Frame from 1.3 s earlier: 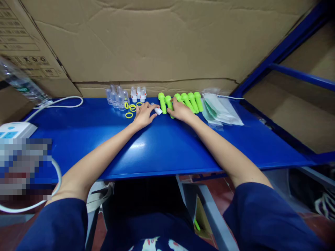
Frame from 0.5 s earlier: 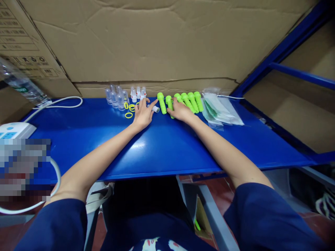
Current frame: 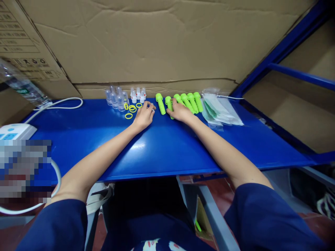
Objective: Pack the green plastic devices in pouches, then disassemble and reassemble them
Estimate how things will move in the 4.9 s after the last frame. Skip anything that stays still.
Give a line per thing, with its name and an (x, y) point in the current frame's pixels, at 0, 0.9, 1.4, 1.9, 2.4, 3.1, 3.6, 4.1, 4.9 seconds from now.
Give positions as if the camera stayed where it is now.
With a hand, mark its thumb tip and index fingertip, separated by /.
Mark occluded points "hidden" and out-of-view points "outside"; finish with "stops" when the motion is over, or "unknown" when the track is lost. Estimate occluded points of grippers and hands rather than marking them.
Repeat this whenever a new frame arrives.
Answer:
green plastic flashlight-shaped device: (170, 107) (170, 107) (170, 107) (169, 106) (169, 95) (151, 110) (159, 117) stops
small white plastic insert: (152, 107) (149, 105) (147, 103) (153, 106) (153, 106) hidden hidden hidden hidden
yellow ring: (139, 105) hidden hidden hidden (137, 98) (143, 97) (152, 101) stops
left hand: (154, 112)/(155, 109) (141, 111)/(144, 102) (140, 108)/(141, 104) (141, 102)/(139, 102) (133, 95)/(135, 97) (143, 97)/(141, 99) (154, 104)/(149, 102) (155, 104)/(151, 101) (155, 103)/(149, 104)
right hand: (167, 110)/(171, 101) (167, 110)/(171, 101) (167, 110)/(171, 101) (166, 110)/(171, 101) (166, 103)/(172, 90) (152, 117)/(151, 104) (151, 117)/(154, 95) (151, 118)/(150, 96) (151, 115)/(153, 101)

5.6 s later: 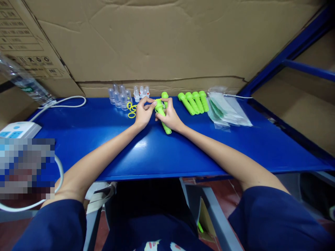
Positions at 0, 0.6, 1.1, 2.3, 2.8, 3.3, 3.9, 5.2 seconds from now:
left hand: (158, 102)/(153, 104) (158, 101)/(153, 105) (159, 101)/(154, 105) (157, 100)/(157, 101) (160, 102)/(161, 99) (161, 104)/(165, 98) (160, 102)/(164, 99) (153, 98)/(149, 98)

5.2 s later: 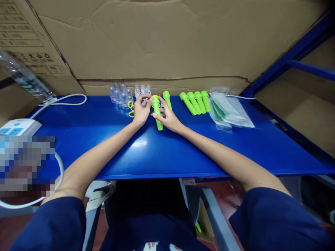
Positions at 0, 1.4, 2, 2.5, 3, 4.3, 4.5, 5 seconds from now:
left hand: (154, 97)/(150, 97) (161, 104)/(153, 99) (161, 101)/(152, 102) (160, 101)/(152, 101) (161, 101)/(155, 98) (163, 104)/(156, 100) stops

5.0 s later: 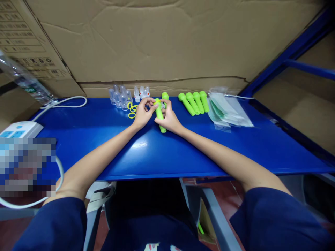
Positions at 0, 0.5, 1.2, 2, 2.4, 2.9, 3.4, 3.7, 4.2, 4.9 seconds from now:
green plastic flashlight-shaped device: (160, 116) (160, 115) (159, 113) (159, 110) (158, 109) (156, 110) (159, 102) (169, 89) (177, 94) (175, 96)
yellow ring: (157, 102) (156, 101) (157, 99) (159, 97) (159, 97) (160, 98) (158, 95) (167, 84) hidden hidden
left hand: (160, 104)/(155, 102) (159, 103)/(155, 102) (160, 104)/(154, 99) (160, 104)/(156, 98) (160, 104)/(157, 99) (160, 104)/(157, 99) (157, 102)/(154, 98) (155, 101)/(155, 96) (137, 103)/(135, 103) (136, 108)/(136, 109)
right hand: (154, 119)/(158, 102) (153, 117)/(157, 103) (150, 115)/(160, 100) (150, 114)/(160, 99) (151, 114)/(159, 99) (152, 114)/(160, 99) (155, 110)/(160, 95) (164, 100)/(167, 84) (171, 104)/(169, 95) (169, 100)/(169, 98)

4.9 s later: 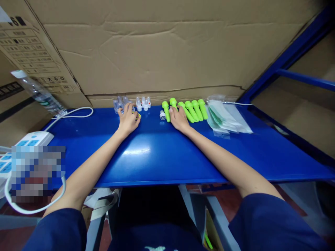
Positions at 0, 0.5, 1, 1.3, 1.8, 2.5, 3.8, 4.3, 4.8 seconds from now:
green plastic flashlight-shaped device: (186, 112) (186, 112) (186, 112) (186, 112) (186, 112) (186, 112) (164, 127) (164, 125) (161, 120)
small white plastic insert: (162, 115) (162, 115) (162, 115) (158, 115) (150, 114) (148, 106) hidden hidden hidden
yellow ring: hidden hidden hidden hidden hidden (142, 114) (149, 114) (151, 114) (154, 107)
left hand: (139, 117)/(138, 118) (140, 116)/(140, 119) (142, 117)/(142, 117) (143, 117)/(143, 118) (143, 116)/(142, 118) (143, 116)/(141, 117) (147, 111)/(148, 113) (150, 114)/(154, 115) (151, 104)/(156, 106)
right hand: (170, 108)/(169, 107) (170, 108)/(169, 107) (164, 112)/(161, 110) (156, 113)/(157, 115) (151, 118)/(152, 114) (144, 113)/(146, 107) (159, 125)/(156, 112) (159, 125)/(153, 113) (156, 118)/(157, 106)

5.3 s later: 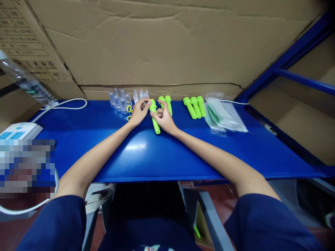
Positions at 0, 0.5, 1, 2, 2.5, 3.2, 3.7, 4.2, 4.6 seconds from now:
green plastic flashlight-shaped device: (155, 117) (154, 120) (153, 119) (151, 120) (147, 116) stops
left hand: (151, 101)/(153, 102) (151, 104)/(154, 105) (156, 107)/(154, 104) (155, 110)/(156, 104) (151, 104)/(152, 99) (152, 106)/(153, 99) stops
right hand: (149, 112)/(155, 102) (148, 113)/(153, 102) (149, 114)/(153, 103) (155, 109)/(154, 105) (152, 106)/(153, 104) (154, 106)/(155, 103) (153, 107)/(155, 104) stops

